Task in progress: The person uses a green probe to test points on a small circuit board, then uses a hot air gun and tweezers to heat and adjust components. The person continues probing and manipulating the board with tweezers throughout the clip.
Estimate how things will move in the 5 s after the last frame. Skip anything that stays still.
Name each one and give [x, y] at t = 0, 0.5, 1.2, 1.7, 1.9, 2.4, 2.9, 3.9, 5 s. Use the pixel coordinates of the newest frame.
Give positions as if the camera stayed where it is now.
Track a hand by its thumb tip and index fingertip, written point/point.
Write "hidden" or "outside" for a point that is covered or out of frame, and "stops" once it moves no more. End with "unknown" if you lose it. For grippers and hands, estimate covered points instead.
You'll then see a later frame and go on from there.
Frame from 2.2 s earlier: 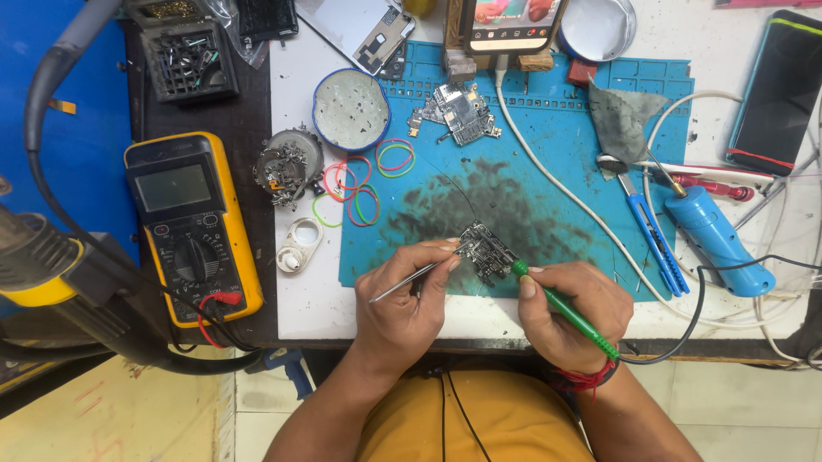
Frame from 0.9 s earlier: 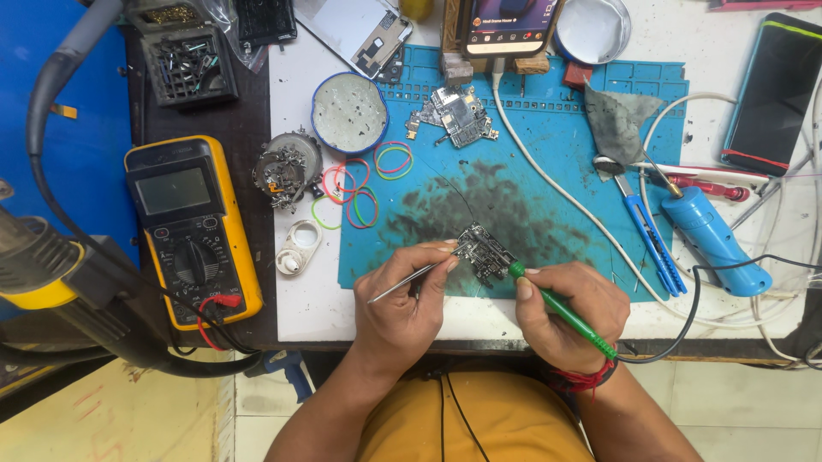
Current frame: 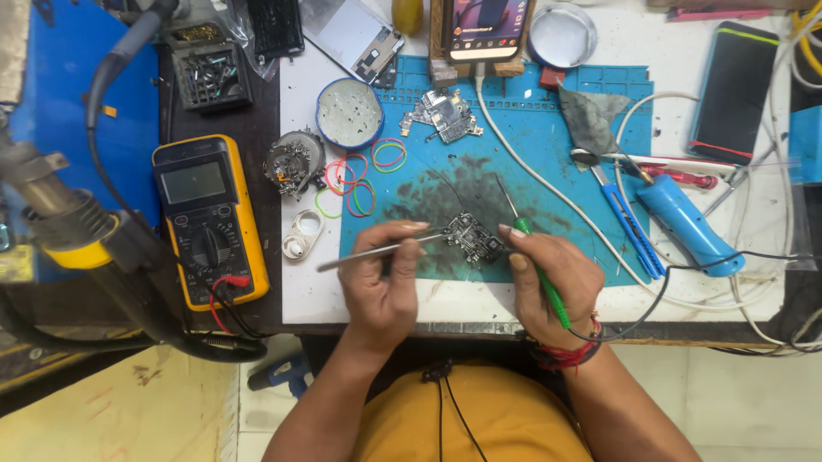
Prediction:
green soldering iron probe: [537, 263] [544, 266] [434, 405] [345, 434] [345, 428] [572, 253] [578, 232] [567, 225] [561, 226]
metal tweezers: [383, 250] [397, 233] [397, 233] [397, 233] [397, 233] [397, 233] [397, 233] [322, 190] [312, 119]
left hand: [414, 240]/[413, 231] [403, 256]/[389, 233] outside outside outside [382, 343]/[398, 307] [466, 323]/[457, 276] [355, 226]/[345, 209] [347, 109]/[341, 94]
right hand: [514, 248]/[513, 233] [523, 254]/[521, 239] outside/[450, 433] outside/[335, 453] outside/[337, 451] [496, 279]/[575, 233] [510, 257]/[573, 212] [511, 250]/[555, 210] [508, 252]/[550, 212]

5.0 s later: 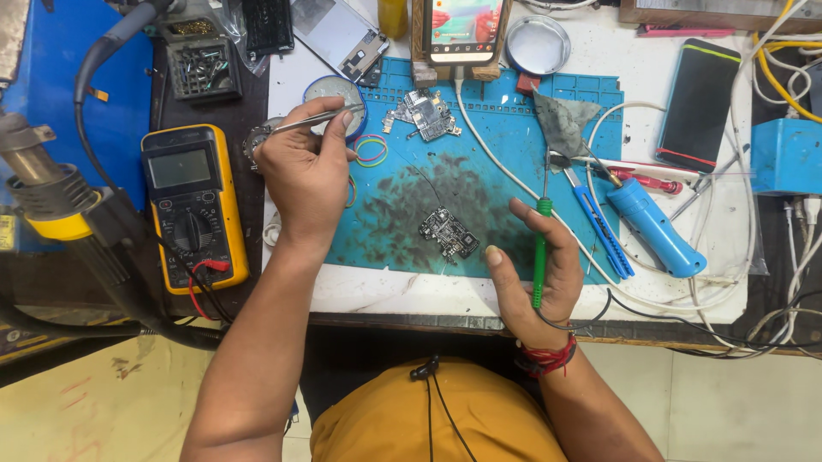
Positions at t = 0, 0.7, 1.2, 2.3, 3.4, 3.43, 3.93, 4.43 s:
green soldering iron probe: [542, 228] [541, 232] [516, 258] [508, 270] [482, 251] [481, 252] [472, 246] [534, 272]
metal tweezers: [312, 119] [303, 154] [382, 226] [383, 227] [372, 230] [372, 231] [370, 235] [392, 241]
left hand: [346, 114]/[341, 101] [347, 148]/[344, 139] [417, 223]/[409, 218] [418, 222]/[411, 219] [407, 225]/[395, 215] [406, 226]/[394, 215] [403, 232]/[390, 220] [426, 237]/[420, 227]
right hand: [493, 253]/[531, 214] [498, 255]/[529, 219] [505, 260]/[513, 239] [487, 258]/[494, 249] [465, 265]/[462, 231] [461, 266]/[462, 233] [441, 272]/[454, 225] [516, 256]/[522, 247]

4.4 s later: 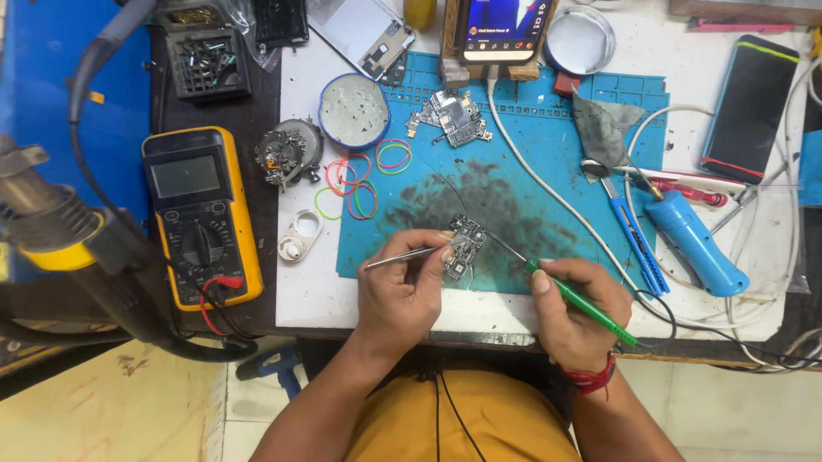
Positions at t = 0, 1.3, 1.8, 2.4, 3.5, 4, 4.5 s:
green soldering iron probe: [560, 287] [548, 290] [549, 290] [548, 290] stops
right hand: [541, 269]/[547, 259] [526, 270]/[537, 269] [526, 269]/[536, 269] [525, 269]/[535, 269] [531, 274]/[538, 275] [524, 271]/[533, 274] [524, 272]/[532, 274]

